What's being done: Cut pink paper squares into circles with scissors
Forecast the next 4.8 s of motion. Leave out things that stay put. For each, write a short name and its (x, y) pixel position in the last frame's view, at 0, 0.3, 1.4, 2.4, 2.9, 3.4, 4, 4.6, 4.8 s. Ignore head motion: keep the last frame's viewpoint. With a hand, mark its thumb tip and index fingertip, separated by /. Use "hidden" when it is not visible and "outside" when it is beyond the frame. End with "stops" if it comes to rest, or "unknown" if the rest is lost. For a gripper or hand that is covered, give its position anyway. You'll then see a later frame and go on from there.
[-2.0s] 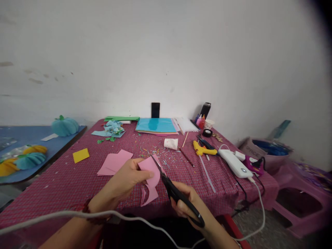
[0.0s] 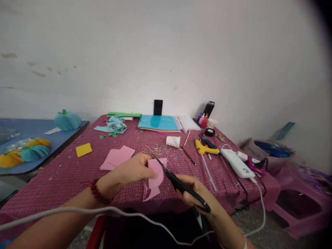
black-handled scissors: (177, 183) (179, 183) (184, 180) (187, 181) (189, 182) (185, 163) (176, 167) (193, 177) (196, 190)
folded pink paper cutout: (156, 172) (155, 172) (154, 177) (155, 180) (157, 179) (154, 162) (162, 168) (161, 181) (163, 185)
left hand: (155, 177)/(156, 175) (153, 177)/(153, 178) (153, 183)/(151, 182) (153, 186)/(153, 188) (153, 185)/(152, 186) (154, 162)/(155, 166) (153, 172)/(163, 175) (164, 185)/(160, 177) (165, 191)/(163, 182)
right hand: (184, 196)/(171, 189) (183, 196)/(169, 178) (188, 196)/(173, 176) (191, 196)/(175, 179) (193, 196)/(177, 180) (186, 170)/(180, 158) (184, 173)/(175, 164) (201, 195)/(182, 170) (210, 213)/(183, 185)

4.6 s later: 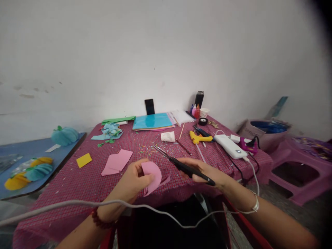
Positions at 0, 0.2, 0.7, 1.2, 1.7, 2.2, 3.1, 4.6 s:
black-handled scissors: (183, 167) (185, 178) (184, 179) stops
left hand: (156, 178)/(152, 172) (158, 183)/(156, 176) (156, 182)/(156, 175) (156, 182)/(157, 176) (155, 182)/(156, 175) (154, 183)/(156, 175) (154, 182)/(158, 177) (150, 182)/(156, 180)
right hand: (190, 181)/(174, 162) (196, 194)/(175, 175) (197, 196)/(174, 178) (195, 196)/(174, 178) (193, 196)/(174, 179) (193, 194)/(174, 179) stops

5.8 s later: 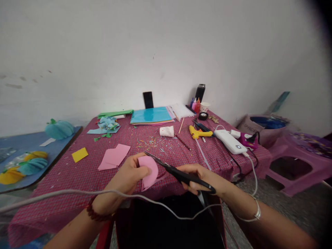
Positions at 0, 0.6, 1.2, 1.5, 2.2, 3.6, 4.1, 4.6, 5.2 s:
black-handled scissors: (179, 175) (171, 150) (174, 148) stops
folded pink paper cutout: (150, 170) (147, 161) (151, 150) (147, 143) (153, 149) (140, 133) stops
pink paper square: (119, 154) (119, 154) (119, 154) (119, 154) (119, 154) (122, 151) (132, 154) (146, 149) (146, 154)
left hand: (152, 172)/(151, 167) (151, 160)/(147, 160) (154, 153)/(153, 148) (148, 140)/(146, 134) (151, 139)/(153, 136) (115, 156)/(117, 158) (131, 144)/(130, 149) (142, 152)/(144, 149) (139, 167)/(140, 162)
right hand: (187, 189)/(171, 174) (176, 155)/(172, 148) (155, 149)/(155, 153) (150, 143)/(148, 148) (153, 141)/(146, 148) (154, 145)/(156, 149) (150, 145)/(150, 150) (160, 148)/(162, 152) (161, 165)/(158, 168)

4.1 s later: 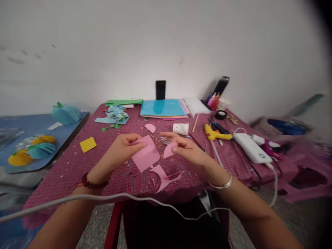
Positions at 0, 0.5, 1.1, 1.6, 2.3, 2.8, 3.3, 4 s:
pink paper semicircle template: (170, 150) (180, 156) hidden hidden hidden hidden hidden hidden
pink paper square: (146, 153) (166, 152) (166, 158) (164, 154) (155, 158) (161, 156) stops
left hand: (148, 144)/(145, 148) (163, 157)/(164, 153) (158, 174)/(162, 169) (157, 165)/(151, 152) (154, 157)/(151, 151) (161, 158)/(162, 160) (155, 155)/(165, 156) (160, 158)/(165, 157)
right hand: (171, 149)/(169, 153) (188, 157)/(187, 160) (187, 178)/(184, 182) (185, 167)/(184, 170) (173, 152)/(172, 151) (175, 164)/(174, 167) (175, 158)/(180, 163) (173, 158)/(178, 164)

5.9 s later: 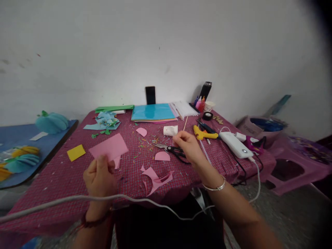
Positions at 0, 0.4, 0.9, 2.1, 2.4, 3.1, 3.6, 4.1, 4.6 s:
pink paper semicircle template: (162, 156) (159, 156) (161, 146) (147, 151) (142, 152) (145, 151) (145, 152) stops
pink paper square: (125, 151) (121, 150) (139, 153) (140, 151) (141, 150) (143, 149) (143, 151) stops
right hand: (171, 140)/(173, 145) (162, 158)/(159, 154) (162, 147)/(163, 150) (148, 152)/(148, 161) (149, 152)/(151, 161) (150, 153)/(154, 160) (154, 148)/(153, 148) (151, 151)/(158, 155) (150, 153)/(157, 157)

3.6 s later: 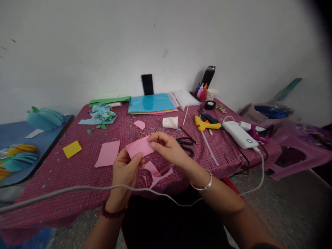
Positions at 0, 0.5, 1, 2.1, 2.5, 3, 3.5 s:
left hand: (144, 152)/(138, 149) (143, 153)/(138, 153) (137, 150)/(132, 156) (141, 153)/(136, 154) (139, 154)/(135, 152) (136, 154)/(129, 155) (138, 156)/(134, 157)
right hand: (151, 143)/(150, 143) (148, 147)/(157, 150) (147, 148)/(155, 152) (147, 149)/(154, 152) (146, 146)/(148, 141) (143, 160)/(154, 164) (145, 159)/(151, 161)

